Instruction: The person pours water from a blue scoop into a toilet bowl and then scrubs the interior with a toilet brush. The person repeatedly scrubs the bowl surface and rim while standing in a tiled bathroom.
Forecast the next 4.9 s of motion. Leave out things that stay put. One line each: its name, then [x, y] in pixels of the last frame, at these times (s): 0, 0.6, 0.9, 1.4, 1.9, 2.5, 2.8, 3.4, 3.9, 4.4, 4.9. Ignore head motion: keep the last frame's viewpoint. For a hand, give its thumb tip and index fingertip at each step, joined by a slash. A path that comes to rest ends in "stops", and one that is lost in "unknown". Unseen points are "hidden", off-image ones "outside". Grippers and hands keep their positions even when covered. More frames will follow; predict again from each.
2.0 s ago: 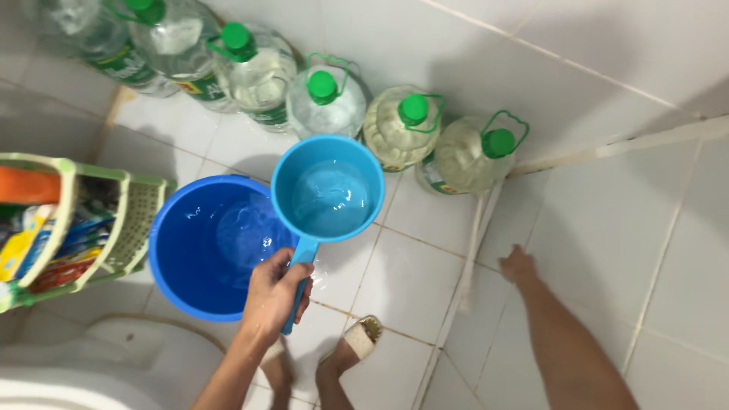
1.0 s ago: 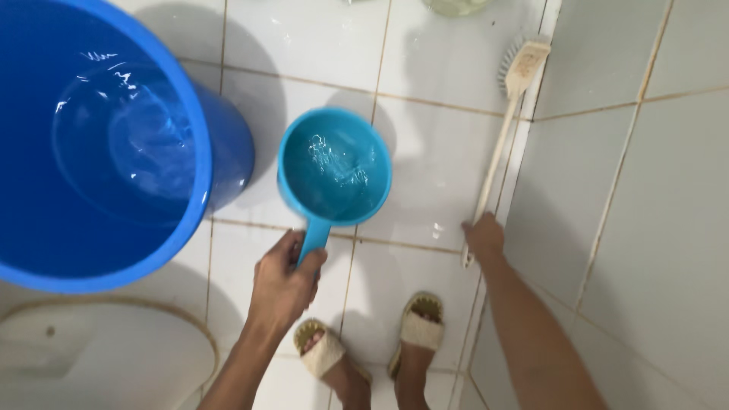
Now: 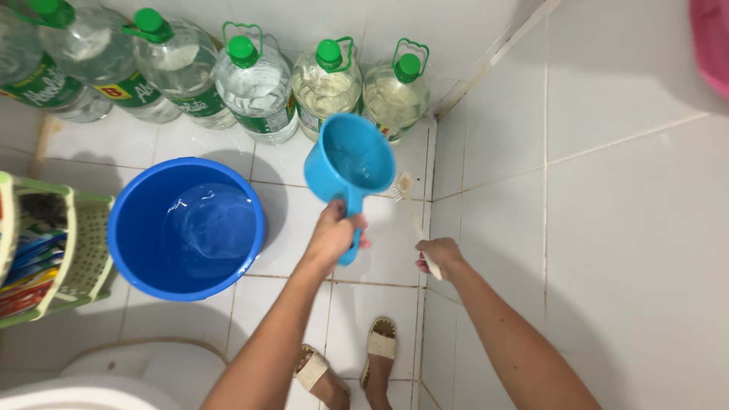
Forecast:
light blue water scoop: [350, 163] [305, 247] [253, 334] outside outside outside outside outside outside outside outside
cream long-handled toilet brush: [417, 222] [345, 385] outside hidden outside outside outside outside outside outside outside
white toilet seat: [85, 400] [85, 400] [85, 400] [85, 400] [85, 400] [85, 400] [85, 400] [51, 406] outside outside outside
left hand: [360, 219]/[356, 210] [328, 304]/[321, 281] [279, 376]/[270, 359] outside outside outside outside outside outside outside outside
right hand: [417, 246]/[420, 251] [397, 267]/[395, 275] [381, 320]/[384, 325] outside outside outside outside outside outside outside outside

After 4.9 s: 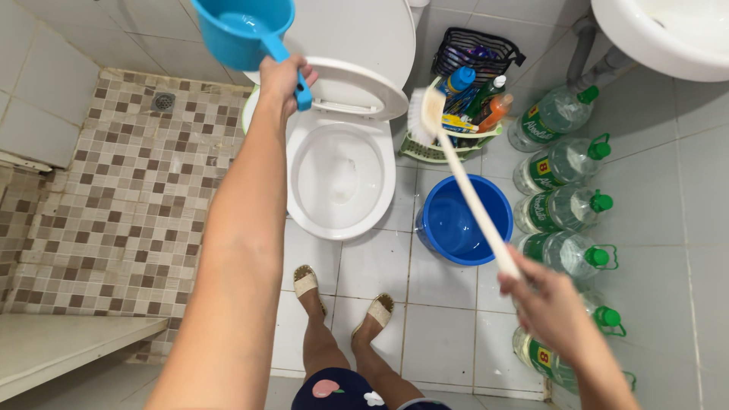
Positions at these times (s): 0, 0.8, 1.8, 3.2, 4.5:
light blue water scoop: [244, 27] [253, 3] [450, 222] [466, 192] [466, 192]
cream long-handled toilet brush: [467, 188] [420, 170] [431, 190] [318, 220] [310, 174]
white toilet seat: [336, 88] [333, 82] [356, 81] stops
left hand: [302, 60]/[293, 53] [303, 73]/[295, 59] [436, 230]/[429, 228] [298, 227]/[295, 228] [297, 209]/[293, 213]
right hand: [502, 279]/[503, 252] [458, 233]/[459, 209] [449, 248]/[453, 230] [387, 221]/[387, 211] [386, 212]/[384, 203]

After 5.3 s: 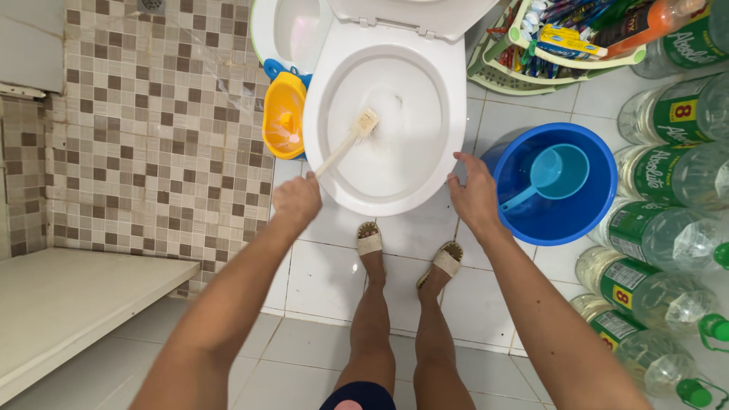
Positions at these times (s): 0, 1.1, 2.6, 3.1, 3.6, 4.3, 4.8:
cream long-handled toilet brush: [334, 157] [399, 201] [361, 212] [342, 182] [385, 208] [325, 206] [381, 220]
left hand: [315, 192]/[310, 197] [397, 213]/[397, 211] [353, 243]/[349, 235] [311, 197]/[312, 181] [368, 240]/[369, 240] [328, 243]/[320, 242] [378, 235]/[383, 236]
right hand: [451, 175]/[457, 154] [452, 185]/[459, 164] [462, 192]/[469, 171] [448, 195]/[453, 175] [440, 197]/[444, 177] [441, 205]/[445, 184] [444, 214]/[448, 195]

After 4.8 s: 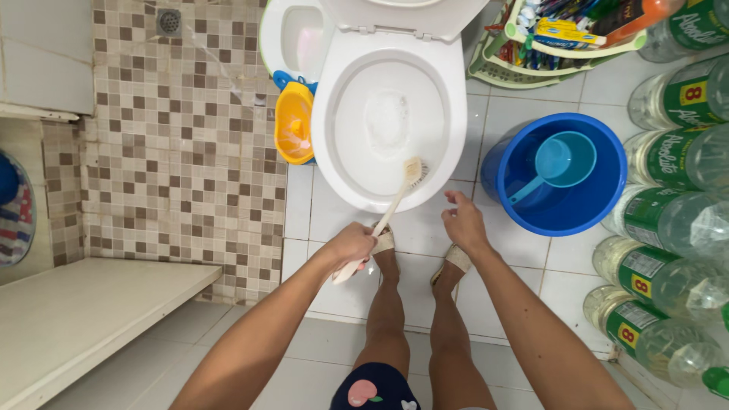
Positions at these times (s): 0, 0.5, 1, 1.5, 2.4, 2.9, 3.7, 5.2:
cream long-handled toilet brush: [385, 219] [416, 194] [425, 158] [431, 209] [436, 176] [326, 215] [303, 147] [303, 110]
left hand: [382, 233]/[387, 234] [411, 208]/[414, 217] [427, 191]/[430, 200] [437, 208]/[441, 214] [439, 191]/[444, 197] [312, 236]/[317, 227] [286, 176]/[284, 174] [273, 135]/[272, 122]
right hand: [446, 211]/[449, 193] [445, 210]/[448, 192] [447, 207]/[449, 188] [453, 194]/[455, 175] [458, 195]/[461, 179] [452, 198]/[455, 180] [432, 184]/[436, 167] [454, 167]/[454, 149]

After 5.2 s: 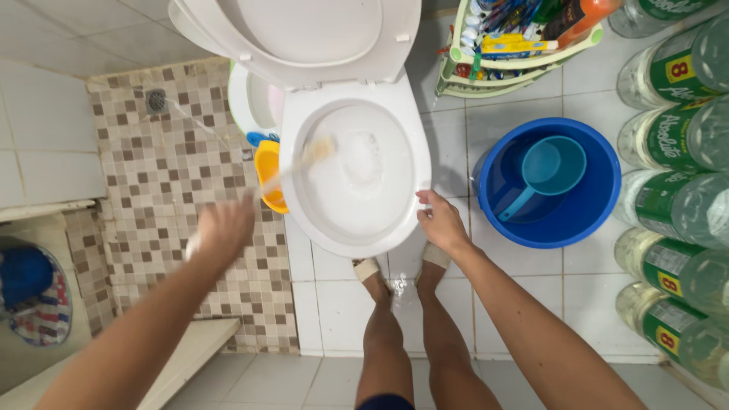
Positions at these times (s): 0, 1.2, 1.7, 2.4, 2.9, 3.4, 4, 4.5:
cream long-handled toilet brush: [268, 188] [270, 210] [300, 206] [270, 160] [269, 212] [274, 203] [298, 245] [328, 252]
left hand: [243, 218]/[241, 205] [245, 234]/[249, 217] [277, 225]/[278, 219] [247, 203]/[246, 196] [248, 225]/[248, 215] [266, 235]/[269, 224] [271, 260]/[275, 250] [320, 285]/[320, 280]
right hand: [422, 214]/[419, 195] [412, 220]/[412, 202] [418, 227]/[417, 211] [406, 227]/[406, 212] [393, 231]/[392, 215] [384, 237]/[384, 222] [391, 237]/[392, 221] [401, 240]/[401, 225]

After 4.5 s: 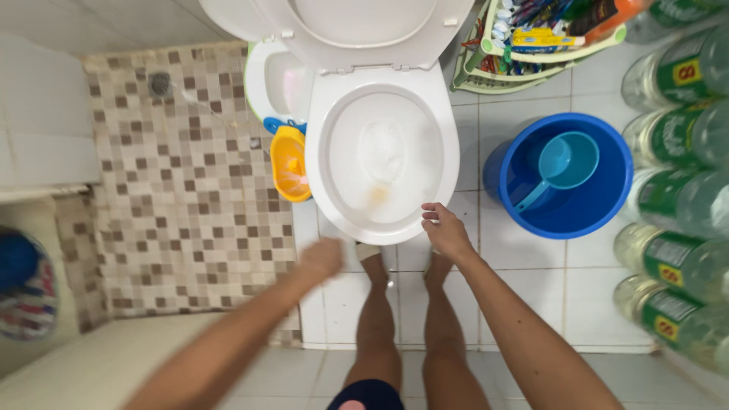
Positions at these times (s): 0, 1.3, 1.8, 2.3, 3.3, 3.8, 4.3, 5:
cream long-handled toilet brush: [351, 229] [399, 154] [357, 140] [404, 135] [406, 217] [330, 180] [327, 185] [366, 237]
left hand: [342, 261]/[341, 257] [417, 178]/[423, 183] [355, 138]/[364, 127] [392, 144]/[393, 140] [403, 239]/[406, 232] [304, 191]/[305, 182] [305, 196]/[307, 185] [348, 257]/[346, 258]
right hand: [428, 219]/[427, 205] [435, 229]/[433, 216] [434, 223]/[433, 209] [434, 219]/[433, 204] [436, 236]/[435, 218] [442, 226]/[441, 214] [435, 228]/[435, 216] [415, 237]/[415, 226]

